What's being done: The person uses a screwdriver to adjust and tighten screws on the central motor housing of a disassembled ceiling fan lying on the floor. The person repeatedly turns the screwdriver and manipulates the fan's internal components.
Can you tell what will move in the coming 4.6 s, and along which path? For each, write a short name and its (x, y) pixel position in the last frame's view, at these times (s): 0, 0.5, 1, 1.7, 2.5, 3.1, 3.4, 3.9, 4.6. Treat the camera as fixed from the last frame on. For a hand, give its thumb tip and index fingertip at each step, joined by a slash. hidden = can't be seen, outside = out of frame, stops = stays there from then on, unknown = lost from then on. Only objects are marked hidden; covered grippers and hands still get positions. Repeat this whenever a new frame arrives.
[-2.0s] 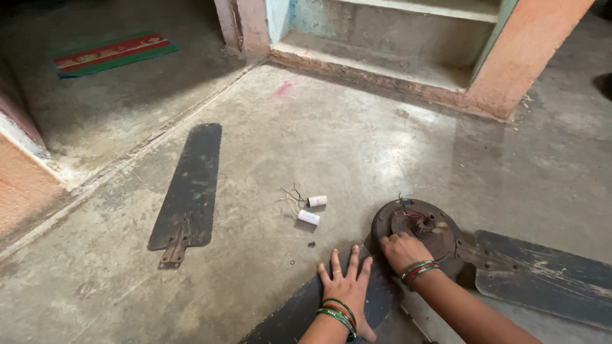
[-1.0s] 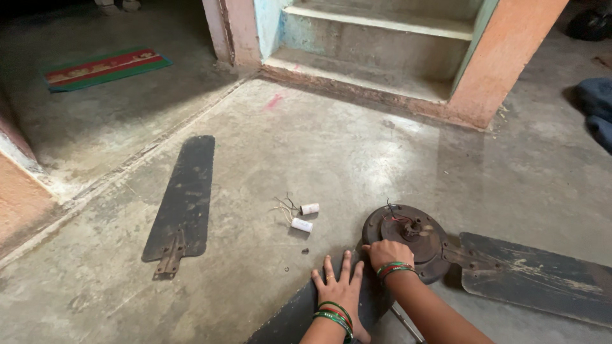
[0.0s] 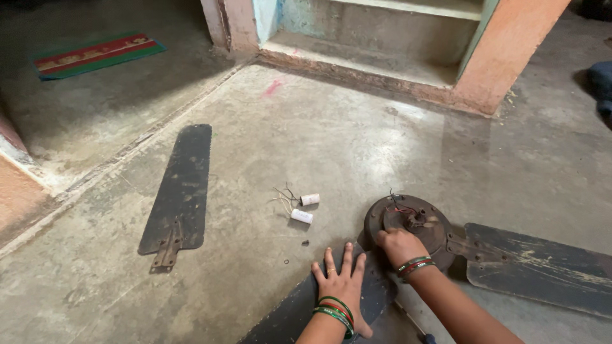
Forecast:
blue-handled screwdriver: (419, 329) (419, 329) (424, 325) (430, 321) (417, 242) (408, 240) (403, 238) (385, 233) (373, 225)
left hand: (364, 337)/(359, 252) (365, 336)/(359, 252) (367, 335)/(359, 252) (378, 269)/(367, 247) (380, 250)/(379, 246) stops
right hand: (385, 243)/(383, 240) (379, 241)/(385, 243) (376, 240)/(382, 243) (439, 331)/(435, 319) (442, 253)/(430, 244) (425, 246)/(427, 243) (421, 250)/(419, 243) (411, 229)/(412, 228) (407, 226)/(408, 224)

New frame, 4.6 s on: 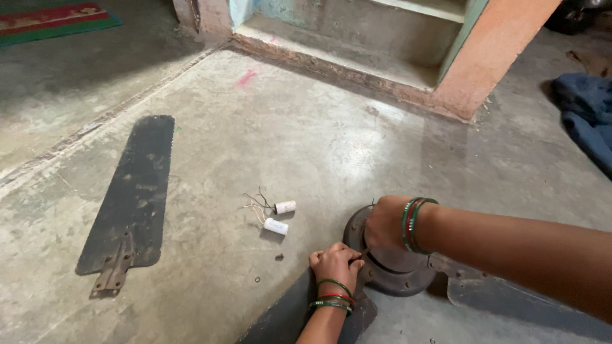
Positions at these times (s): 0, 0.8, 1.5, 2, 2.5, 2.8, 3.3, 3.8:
blue-handled screwdriver: (368, 249) (376, 248) (375, 248) (366, 253) (397, 260) (391, 261) stops
right hand: (394, 240)/(395, 237) (395, 241)/(398, 242) (381, 248)/(392, 237) (384, 246)/(383, 243) (413, 266)/(417, 266) (412, 264)/(414, 264) (410, 254)/(413, 251) (410, 259)/(415, 259)

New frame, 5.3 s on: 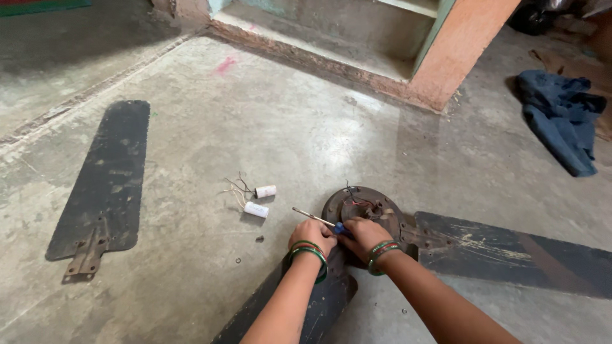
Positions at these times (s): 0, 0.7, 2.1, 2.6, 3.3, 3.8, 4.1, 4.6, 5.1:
blue-handled screwdriver: (330, 225) (334, 222) (370, 226) (364, 225) (363, 225) (357, 227) (361, 226) stops
right hand: (341, 238)/(348, 234) (340, 239)/(343, 234) (387, 227)/(379, 218) (379, 224)/(376, 218) (376, 224)/(374, 217) (366, 222)/(374, 221) (369, 221)/(378, 220) (380, 218)/(364, 211) (375, 222)/(365, 215)

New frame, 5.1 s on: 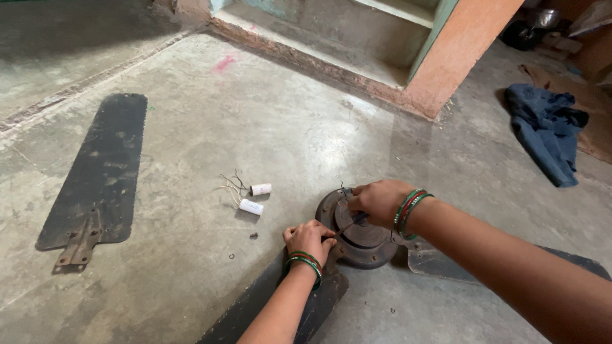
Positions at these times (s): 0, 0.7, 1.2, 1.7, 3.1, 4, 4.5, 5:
blue-handled screwdriver: (356, 221) (354, 221) (353, 223) (354, 218) (356, 215) (351, 211) (348, 211) (348, 216)
left hand: (333, 241)/(331, 237) (334, 241)/(332, 237) (338, 239)/(334, 235) (336, 238)/(335, 234) (347, 226)/(344, 218) (347, 224)/(352, 214) (358, 219)/(357, 207) (359, 222)/(355, 210)
right hand: (368, 221)/(359, 214) (366, 221)/(358, 212) (356, 217)/(367, 213) (365, 219)/(366, 202) (369, 215)/(359, 201) (356, 211)/(366, 203) (357, 215)/(358, 200) (347, 207)/(371, 215)

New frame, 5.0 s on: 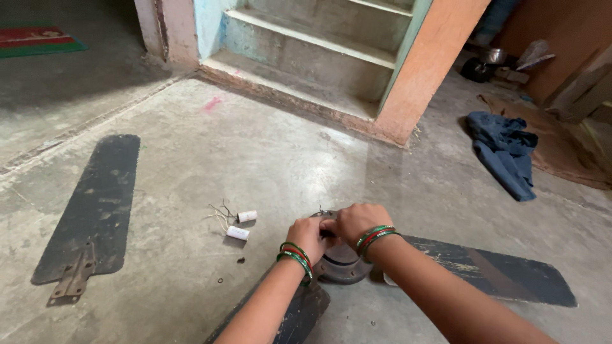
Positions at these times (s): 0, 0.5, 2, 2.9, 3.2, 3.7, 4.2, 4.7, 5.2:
blue-handled screwdriver: (326, 233) (329, 232) (327, 236) (326, 239) (325, 239) (337, 244) (357, 255) (343, 251) (335, 247)
left hand: (336, 239)/(332, 228) (335, 240)/(337, 231) (334, 243)/(335, 235) (332, 244)/(334, 235) (326, 243)/(332, 239) (336, 249)/(340, 238) (329, 321)/(299, 256) (325, 323)/(299, 257) (322, 320)/(300, 255)
right hand: (324, 225)/(347, 232) (331, 232)/(341, 224) (330, 227)/(352, 234) (330, 231)/(342, 229) (331, 237)/(343, 229) (341, 250)/(345, 237) (374, 258)/(369, 252) (366, 253)/(352, 246) (352, 245)/(343, 237)

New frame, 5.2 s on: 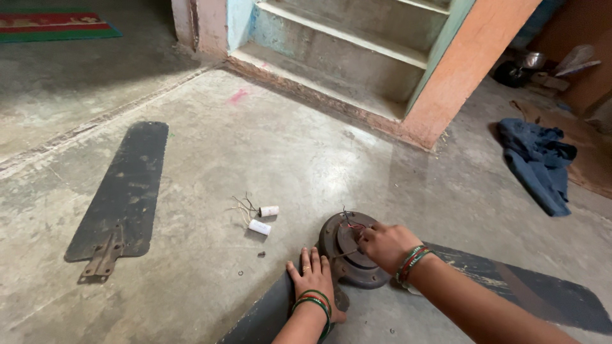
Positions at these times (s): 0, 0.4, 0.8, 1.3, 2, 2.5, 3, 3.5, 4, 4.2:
blue-handled screwdriver: (359, 250) (359, 250) (358, 252) (355, 254) (362, 256) (359, 253) (357, 250) (355, 251) (344, 259) (351, 245)
right hand: (376, 250)/(367, 241) (369, 248)/(373, 246) (374, 254)/(370, 250) (357, 256)/(362, 247) (369, 269)/(373, 255) (361, 250)/(372, 251) (372, 254)/(374, 254) (365, 249)/(364, 245) (361, 273)/(364, 255) (368, 256)/(373, 249)

